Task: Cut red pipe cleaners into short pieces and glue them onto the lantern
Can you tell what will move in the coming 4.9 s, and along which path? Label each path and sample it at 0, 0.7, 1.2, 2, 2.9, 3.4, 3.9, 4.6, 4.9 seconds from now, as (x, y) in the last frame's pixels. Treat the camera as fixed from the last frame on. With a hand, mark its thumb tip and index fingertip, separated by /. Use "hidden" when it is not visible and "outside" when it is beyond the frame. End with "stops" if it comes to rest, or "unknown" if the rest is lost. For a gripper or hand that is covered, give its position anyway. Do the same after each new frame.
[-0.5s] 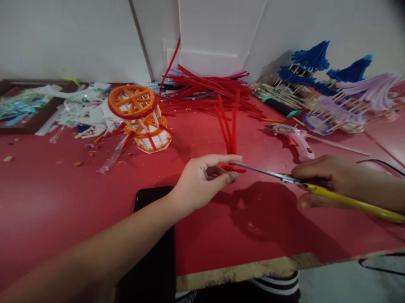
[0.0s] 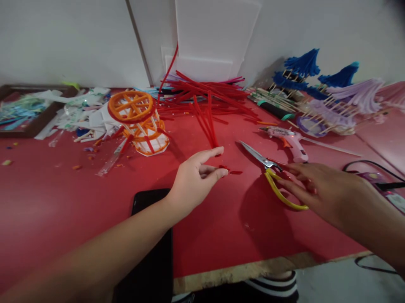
small bunch of red pipe cleaners: (208, 125) (211, 133) (244, 140) (238, 142) (212, 140) (204, 141) (205, 139) (208, 139) (209, 140)
left hand: (228, 171)/(222, 149) (222, 156)/(223, 152) (229, 170)/(241, 172) (242, 181)/(228, 160) (236, 164)/(220, 164) (234, 162)/(215, 164) (228, 156)/(207, 149) (231, 162)/(210, 159) (232, 161)/(210, 158)

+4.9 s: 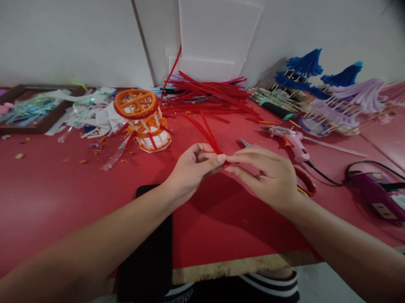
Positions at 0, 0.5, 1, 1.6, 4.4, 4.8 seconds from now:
scissors with yellow and red handles: (276, 166) (276, 166) (276, 166) (276, 166) (298, 209) (296, 207)
small bunch of red pipe cleaners: (209, 136) (215, 138) (211, 135) (217, 130) (246, 162) (244, 161)
left hand: (230, 155)/(210, 154) (233, 163)/(215, 158) (232, 161)/(212, 157) (237, 167)/(222, 158) (242, 199)/(248, 181) (241, 198)/(246, 180)
right hand: (229, 166)/(224, 163) (228, 168)/(231, 167) (228, 165)/(225, 169) (229, 168)/(233, 175) (296, 220)/(288, 217) (287, 229)/(302, 224)

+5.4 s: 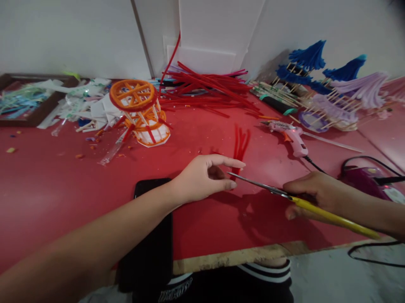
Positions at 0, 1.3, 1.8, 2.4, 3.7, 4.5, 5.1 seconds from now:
scissors with yellow and red handles: (293, 199) (278, 160) stops
small bunch of red pipe cleaners: (239, 151) (209, 129) (211, 130) (218, 128) (239, 137) (213, 128) (210, 129)
left hand: (239, 188)/(244, 168) (224, 155)/(218, 136) (223, 149)/(220, 140) (227, 150)/(225, 146) (235, 167)/(223, 152) (230, 150)/(210, 138) (227, 146)/(206, 142)
right hand: (281, 212)/(303, 208) (220, 161)/(213, 151) (231, 143)/(233, 141) (229, 148)/(232, 143) (224, 155)/(230, 164) (224, 160)/(224, 167) (228, 155)/(228, 154)

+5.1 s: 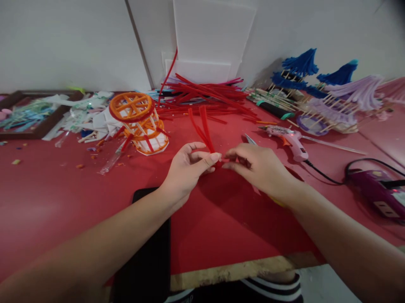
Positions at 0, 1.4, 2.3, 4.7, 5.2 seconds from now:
scissors with yellow and red handles: (271, 166) (271, 166) (271, 166) hidden (309, 204)
small bunch of red pipe cleaners: (206, 136) (211, 137) (210, 136) (223, 140) (236, 152)
left hand: (223, 154)/(203, 149) (222, 154)/(206, 149) (224, 157)/(209, 152) (231, 171)/(230, 153) (239, 186)/(245, 169)
right hand: (227, 162)/(227, 161) (229, 164)/(220, 162) (222, 169)/(222, 171) unknown

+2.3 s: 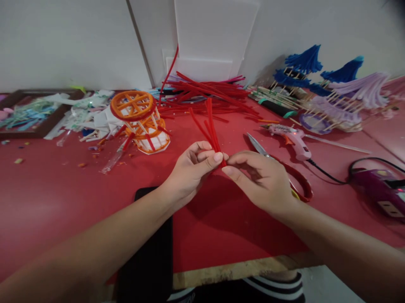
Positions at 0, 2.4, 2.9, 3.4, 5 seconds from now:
scissors with yellow and red handles: (275, 165) hidden (312, 204) hidden (264, 164)
small bunch of red pipe cleaners: (212, 135) (226, 139) (239, 151) (243, 154) (211, 130)
left hand: (227, 156)/(211, 151) (233, 170)/(233, 152) (241, 185)/(247, 168) (241, 191)/(247, 173) (226, 165)/(221, 141)

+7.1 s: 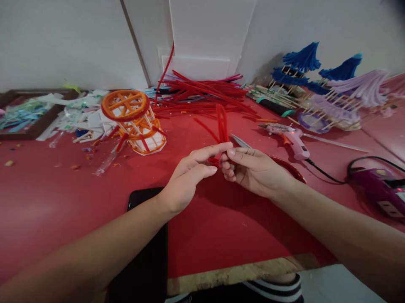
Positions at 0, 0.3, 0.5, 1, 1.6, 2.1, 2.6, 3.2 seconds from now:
small bunch of red pipe cleaners: (221, 136) (210, 144) (208, 145) (204, 147) (208, 147) (212, 146) (208, 144) (208, 142)
left hand: (216, 171)/(232, 147) (222, 159)/(212, 154) (224, 161)/(209, 159) (218, 155)/(196, 153) (220, 158)/(198, 155) (225, 161)/(200, 160) (224, 158)/(196, 158) (221, 156)/(201, 159)
right hand: (226, 150)/(221, 159) (224, 160)/(225, 169) (224, 164)/(225, 175) (225, 154)/(223, 146) (222, 160)/(220, 156) (219, 162)/(222, 141) (218, 164)/(217, 173) (221, 167)/(218, 171)

